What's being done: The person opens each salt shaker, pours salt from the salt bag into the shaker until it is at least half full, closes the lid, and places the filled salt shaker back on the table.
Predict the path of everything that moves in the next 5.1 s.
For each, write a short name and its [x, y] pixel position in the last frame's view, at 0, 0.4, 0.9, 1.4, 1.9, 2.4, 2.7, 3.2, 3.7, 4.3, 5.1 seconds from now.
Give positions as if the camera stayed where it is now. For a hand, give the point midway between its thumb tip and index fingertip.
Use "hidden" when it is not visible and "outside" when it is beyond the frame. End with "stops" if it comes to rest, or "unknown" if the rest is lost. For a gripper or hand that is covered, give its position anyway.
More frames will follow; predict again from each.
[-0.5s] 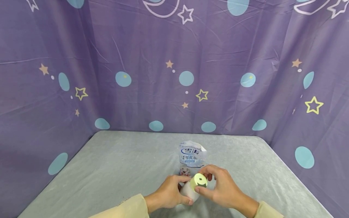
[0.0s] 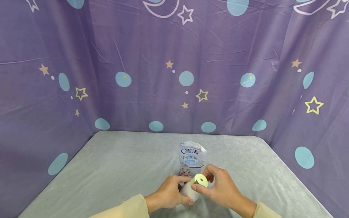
light green shaker lid: [200, 182] [200, 181] [199, 182] [200, 182] [201, 181] [200, 181] [201, 181] [200, 182] [200, 182] [199, 182] [191, 180]

